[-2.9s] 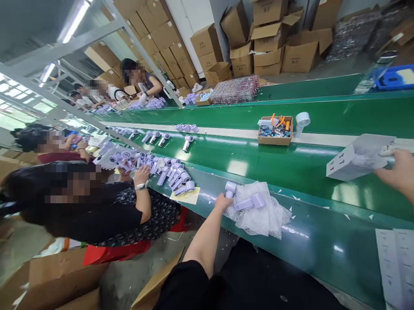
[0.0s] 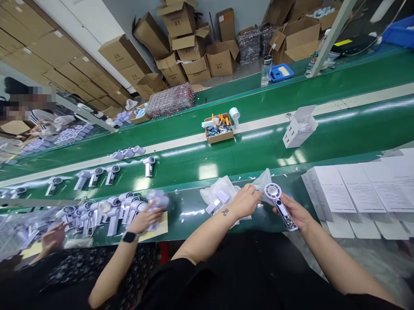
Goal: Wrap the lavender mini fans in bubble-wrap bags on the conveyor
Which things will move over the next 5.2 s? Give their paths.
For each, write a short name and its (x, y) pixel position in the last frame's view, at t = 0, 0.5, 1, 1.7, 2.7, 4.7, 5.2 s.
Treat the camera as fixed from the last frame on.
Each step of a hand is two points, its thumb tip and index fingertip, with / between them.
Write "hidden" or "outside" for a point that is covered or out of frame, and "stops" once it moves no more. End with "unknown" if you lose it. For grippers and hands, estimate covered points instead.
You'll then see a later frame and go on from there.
white product box: (314, 191) (314, 191) (314, 191) (314, 191) (314, 191) (270, 180) (281, 155)
lavender mini fan: (279, 205) (287, 247) (282, 249) (267, 259) (272, 257) hidden hidden
bubble-wrap bag: (261, 183) (257, 202) (251, 216) (249, 206) (270, 252) hidden hidden
left hand: (254, 192)/(255, 191) (258, 207)/(256, 206) (248, 213)/(248, 212) (243, 230)/(248, 231) (270, 244)/(272, 243) (277, 208)/(272, 195) (194, 209)/(194, 210)
right hand: (278, 196)/(274, 193) (282, 239)/(273, 220) (282, 242)/(274, 231) (260, 242)/(261, 230) (282, 255)/(282, 245) (266, 205)/(271, 188) unknown

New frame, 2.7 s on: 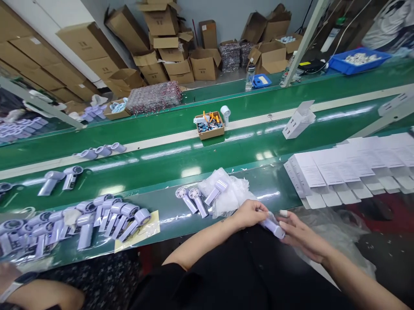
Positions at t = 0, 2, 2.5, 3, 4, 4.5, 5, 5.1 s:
white product box: (296, 177) (261, 171) (269, 148) (279, 124) stops
lavender mini fan: (197, 201) (197, 201) (197, 201) (203, 189) (248, 199) (257, 199) (262, 205) (264, 204)
bubble-wrap bag: hidden hidden hidden (233, 187) (235, 183) (239, 181) (254, 166) (257, 170)
left hand: (270, 215)/(270, 216) (271, 186)/(267, 176) (191, 200)/(191, 202) (207, 197)/(212, 203) (236, 185)/(238, 185) (243, 186)/(246, 188) (244, 191)/(246, 189) (243, 187)/(245, 185)
right hand: (281, 220)/(279, 215) (260, 188)/(264, 173) unknown

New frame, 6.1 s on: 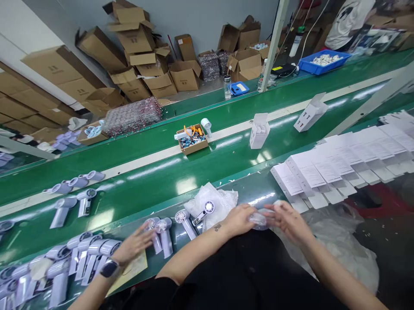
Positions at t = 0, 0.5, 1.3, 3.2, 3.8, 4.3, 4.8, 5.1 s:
white product box: (285, 183) (263, 192) (244, 196) (218, 143) (238, 135) stops
lavender mini fan: (260, 219) (229, 197) (223, 195) hidden hidden hidden hidden hidden
lavender mini fan: (186, 223) (186, 223) (186, 223) (179, 225) (249, 219) (237, 236) (259, 217) (246, 228)
bubble-wrap bag: (260, 219) (227, 197) (222, 198) hidden hidden hidden hidden hidden
bubble-wrap bag: hidden hidden hidden (217, 209) (217, 209) (217, 206) (219, 202) (228, 202)
left hand: (260, 226)/(260, 212) (220, 200)/(218, 193) (217, 204)/(216, 199) (181, 232)/(187, 233) (214, 228)/(215, 227) (221, 210)/(224, 211) (220, 212)/(223, 213) (228, 204)/(228, 205)
right hand: (279, 205)/(282, 207) (271, 203)/(277, 211) (246, 213)/(247, 204) (220, 151)/(223, 144) (247, 212)/(246, 210) (231, 230)/(232, 223) (253, 209)/(253, 205) (245, 222)/(242, 220)

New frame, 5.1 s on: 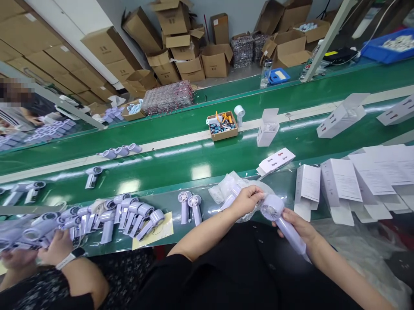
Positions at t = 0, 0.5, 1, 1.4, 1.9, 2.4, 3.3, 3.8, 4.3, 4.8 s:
white product box: (276, 162) (276, 162) (276, 162) (276, 162) (259, 150) (274, 175) (270, 178) (269, 168) (261, 135) (267, 130)
lavender mini fan: (282, 221) (283, 226) (287, 229) (271, 195) (231, 155) (267, 144) (283, 168) hidden hidden hidden
bubble-wrap bag: (260, 192) (263, 195) (282, 214) (270, 197) (225, 164) (252, 156) (266, 169) hidden hidden hidden
left hand: (263, 193)/(261, 195) (260, 215)/(265, 217) (275, 213)/(273, 217) (273, 202)/(266, 199) (217, 169)/(216, 173) (243, 165)/(240, 161) (261, 174)/(254, 167) (275, 182)/(272, 176) (213, 203)/(214, 199) (213, 196)/(208, 198)
right hand: (282, 215)/(275, 212) (275, 211)/(275, 206) (293, 224)/(299, 231) (271, 189)/(270, 195) (265, 161)/(262, 150) (288, 185)/(277, 174) (266, 184)/(270, 166) (266, 192)/(269, 173) (260, 145)/(268, 129) (241, 172)/(239, 157)

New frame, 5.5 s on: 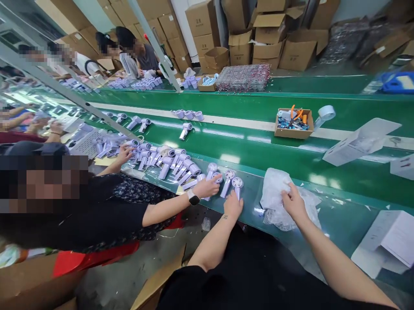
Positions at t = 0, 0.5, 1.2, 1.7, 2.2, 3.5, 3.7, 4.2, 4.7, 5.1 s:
lavender mini fan: (237, 187) (308, 210) (334, 263) (332, 255) (325, 257) (328, 260) (324, 251) (327, 254) (346, 274) (354, 261)
bubble-wrap bag: (276, 189) (281, 191) (302, 205) (313, 207) (308, 195) (313, 211) (308, 205) (299, 195) (303, 220) (337, 256)
left hand: (243, 200)/(236, 193) (304, 230)/(299, 208) (313, 209)/(312, 209) (329, 221)/(328, 222) (321, 236)/(326, 235) (325, 218)/(320, 219) (328, 217)/(319, 218) (332, 234)/(335, 239) (343, 244)/(343, 248) (350, 245)/(349, 250)
right hand: (282, 191)/(283, 183) (302, 206)/(296, 201) (359, 259)/(335, 235) (345, 255)/(335, 234) (329, 242)/(331, 232) (353, 263)/(332, 228) (344, 253)/(327, 229) (348, 244)/(342, 230) (355, 258)/(349, 253) (384, 281)/(392, 290)

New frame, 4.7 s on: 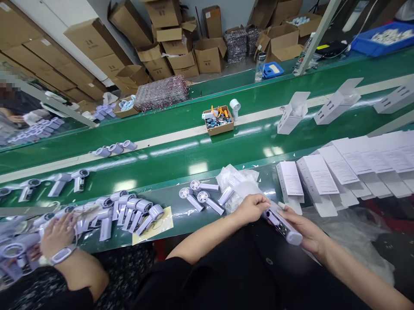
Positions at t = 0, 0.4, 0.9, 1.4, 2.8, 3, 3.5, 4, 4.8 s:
white product box: (290, 182) (290, 182) (290, 182) (268, 166) (266, 127) (259, 124) (268, 123) stops
lavender mini fan: (281, 223) (281, 210) (259, 196) (242, 167) hidden hidden hidden hidden hidden
lavender mini fan: (209, 202) (209, 202) (209, 202) (209, 202) (209, 202) (205, 199) (235, 195) (284, 206) (281, 195)
bubble-wrap bag: (254, 196) (280, 208) (258, 196) (238, 168) hidden hidden hidden hidden hidden
bubble-wrap bag: hidden hidden hidden hidden (241, 184) (241, 184) (241, 184) (249, 183) (261, 166)
left hand: (268, 204)/(270, 207) (270, 203)/(271, 207) (254, 190)/(253, 189) (231, 168)/(227, 166) (227, 187)/(228, 189) (215, 199)/(211, 201) (238, 203)/(235, 208) (248, 196)/(249, 197) (263, 182)/(266, 184)
right hand: (275, 211)/(275, 207) (292, 215)/(297, 218) (285, 210)/(273, 196) (273, 165)/(265, 161) (272, 137)/(277, 121) (264, 129)/(265, 118) (242, 187)/(240, 192) (283, 202)/(279, 195) (277, 191)/(269, 180)

